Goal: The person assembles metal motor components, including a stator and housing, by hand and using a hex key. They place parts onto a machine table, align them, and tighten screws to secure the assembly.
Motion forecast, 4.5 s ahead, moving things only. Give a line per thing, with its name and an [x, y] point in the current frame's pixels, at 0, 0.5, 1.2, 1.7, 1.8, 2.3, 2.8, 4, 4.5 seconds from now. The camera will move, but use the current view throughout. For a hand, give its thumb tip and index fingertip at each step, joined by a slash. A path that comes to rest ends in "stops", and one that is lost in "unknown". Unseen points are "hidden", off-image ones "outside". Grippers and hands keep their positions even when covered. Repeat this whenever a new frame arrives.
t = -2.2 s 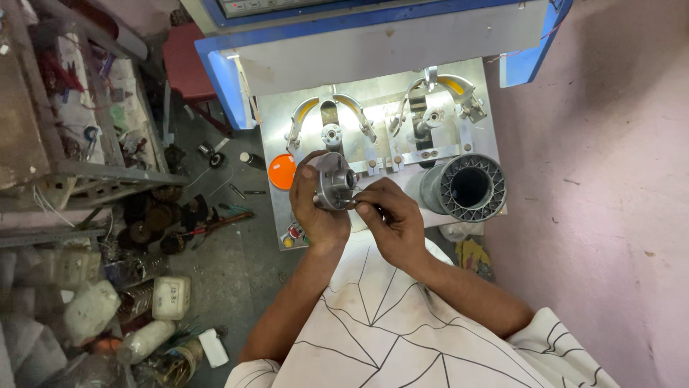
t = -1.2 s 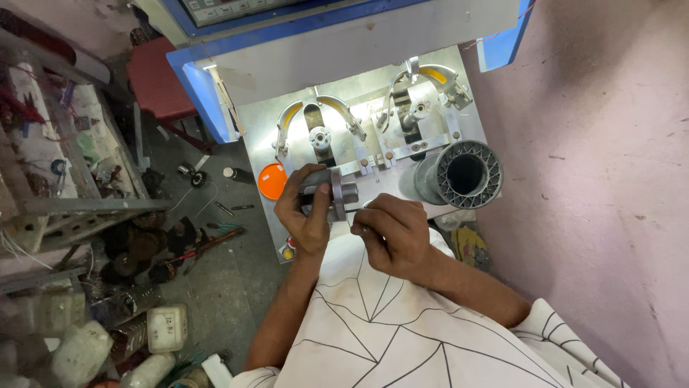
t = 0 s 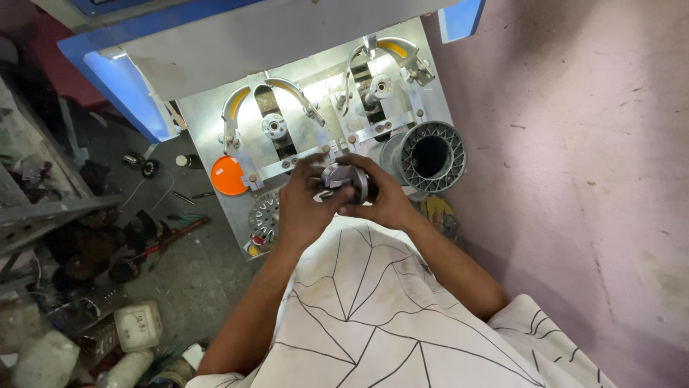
round steel fixture with slotted head: [344, 183] [355, 209] [354, 224] [345, 228] [344, 232] [338, 227] [327, 222] [292, 221] [287, 221]
L-shaped hex key: hidden hidden hidden hidden hidden hidden hidden [345, 227] [286, 227]
left hand: [351, 192]/[324, 154] [352, 216]/[325, 166] [354, 234]/[335, 175] [344, 237]/[323, 188] [342, 241]/[318, 192] [329, 233]/[326, 200] [322, 225]/[324, 194] [269, 210]/[294, 195] [261, 192]/[281, 194]
right hand: [339, 213]/[342, 155] [351, 234]/[355, 180] [348, 253]/[354, 196] [344, 255]/[343, 198] [346, 260]/[343, 203] [333, 259]/[331, 200] [322, 256]/[316, 197] [348, 236]/[351, 224] [304, 235]/[282, 230]

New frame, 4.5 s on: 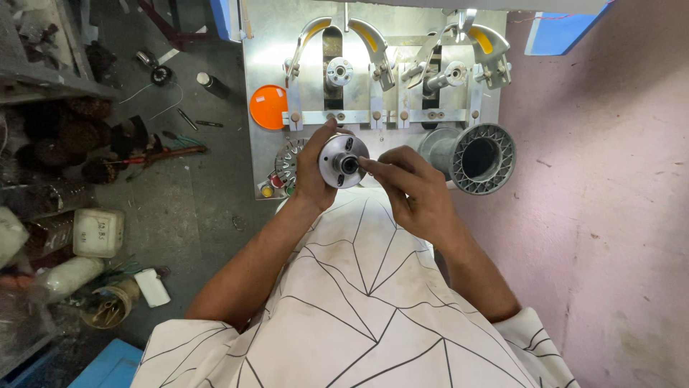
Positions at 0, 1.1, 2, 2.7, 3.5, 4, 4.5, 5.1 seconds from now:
round steel fixture with slotted head: [343, 162] [338, 150] [342, 120] [353, 161] [349, 124] [372, 158] [420, 175] [420, 165]
L-shaped hex key: [364, 161] hidden [378, 134] [376, 133] [374, 132] [398, 147] hidden hidden
left hand: [329, 122]/[346, 132] [333, 118]/[339, 124] [323, 88]/[330, 91] [362, 127]/[367, 137] [338, 94]/[345, 96] [380, 146]/[375, 136] [433, 203]/[449, 123] [411, 183]/[442, 125]
right hand: [378, 176]/[363, 161] [375, 168]/[355, 151] [382, 145]/[380, 130] [391, 173]/[371, 168] [371, 141]/[375, 130] [396, 151]/[399, 146] [450, 173]/[408, 140] [445, 179]/[415, 135]

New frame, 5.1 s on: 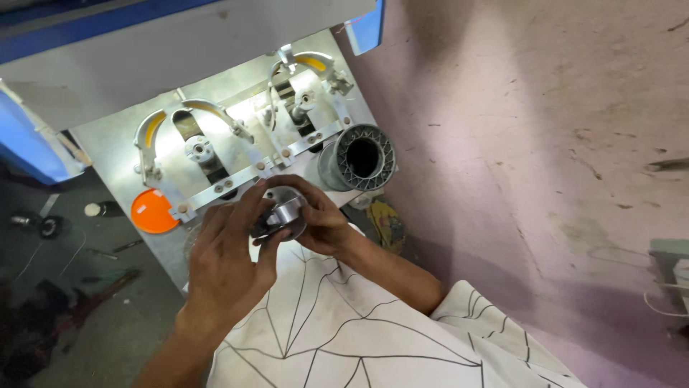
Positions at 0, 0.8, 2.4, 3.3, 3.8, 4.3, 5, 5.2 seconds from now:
round steel fixture with slotted head: [280, 212] [286, 204] [317, 149] [244, 202] [248, 206] [251, 216] [303, 191] [326, 197]
rectangular metal block: hidden hidden hidden [297, 155] [295, 162] [303, 158] [318, 120] [307, 116]
left hand: [281, 233]/[258, 182] [291, 222]/[227, 171] [279, 130]/[293, 132] [189, 205]/[218, 187] [201, 198]/[222, 188] [211, 203]/[221, 203] [278, 199]/[275, 187] [307, 204]/[298, 178]
right hand: [312, 210]/[274, 182] [313, 208]/[288, 175] unknown

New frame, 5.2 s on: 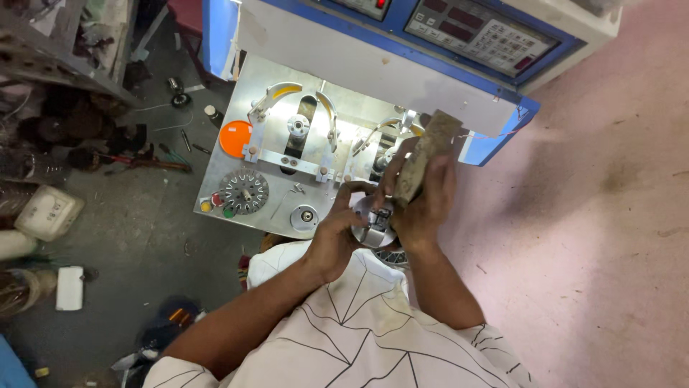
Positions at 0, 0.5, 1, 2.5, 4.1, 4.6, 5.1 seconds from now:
round steel fixture with slotted head: [374, 221] [310, 188] [282, 181] [302, 227] [248, 271] [281, 243] [303, 217]
rectangular metal block: [426, 157] [337, 162] [256, 173] [321, 233] hidden hidden hidden
left hand: [358, 212]/[367, 191] [269, 158]/[305, 164] [229, 144]/[271, 147] [272, 167]/[310, 164] [209, 234]/[233, 234] [265, 191]/[290, 198] [290, 183]/[289, 199]
right hand: [443, 160]/[423, 123] [328, 175]/[354, 143] [261, 190]/[278, 158] [288, 231]/[316, 203] unknown

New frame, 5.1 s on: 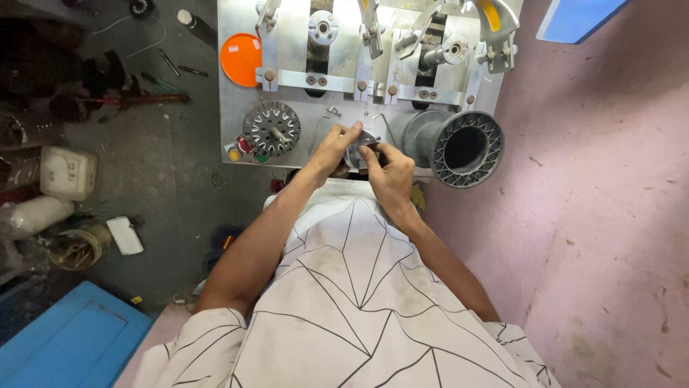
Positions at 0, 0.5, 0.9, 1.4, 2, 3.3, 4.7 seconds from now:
left hand: [354, 123]/[351, 138] [357, 155]/[353, 144] [346, 143]/[349, 128] [348, 120]/[356, 113] [351, 114]/[359, 103] [287, 112]/[283, 93] [362, 146]/[357, 144]
right hand: [362, 148]/[368, 149] [365, 152]/[373, 154] [347, 161]/[363, 160] [384, 167]/[388, 155] [407, 168]/[412, 154] [384, 144]/[385, 137] [384, 160]/[383, 157]

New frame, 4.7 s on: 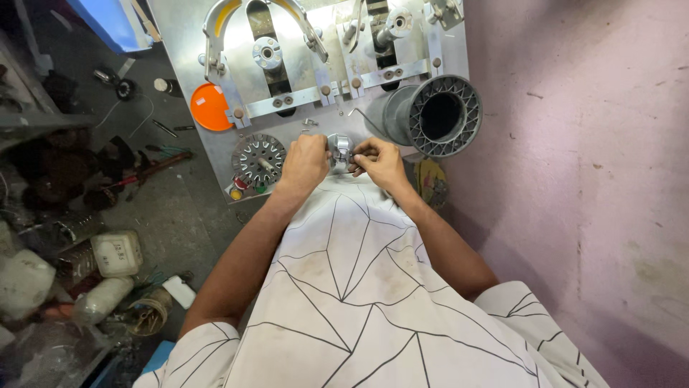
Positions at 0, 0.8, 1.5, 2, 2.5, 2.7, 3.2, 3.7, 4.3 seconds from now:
round steel fixture with slotted head: [340, 153] [334, 149] [334, 148] [336, 146] [341, 143] stops
L-shaped hex key: [365, 117] [365, 117] [365, 117] [365, 117] [365, 117] [360, 114] [372, 123] [362, 135] [358, 133]
left hand: [328, 151]/[322, 151] [325, 148]/[316, 144] [326, 155]/[315, 143] [321, 147]/[317, 137] [345, 159]/[336, 129] [348, 160]/[338, 129] [347, 160]/[335, 132] stops
right hand: [357, 156]/[356, 152] [347, 150]/[350, 138] [345, 144]/[343, 131] [347, 148]/[348, 135] [348, 138]/[352, 131] [361, 125]/[363, 118] [367, 130]/[368, 121] [358, 139]/[354, 135] [350, 143]/[350, 128]

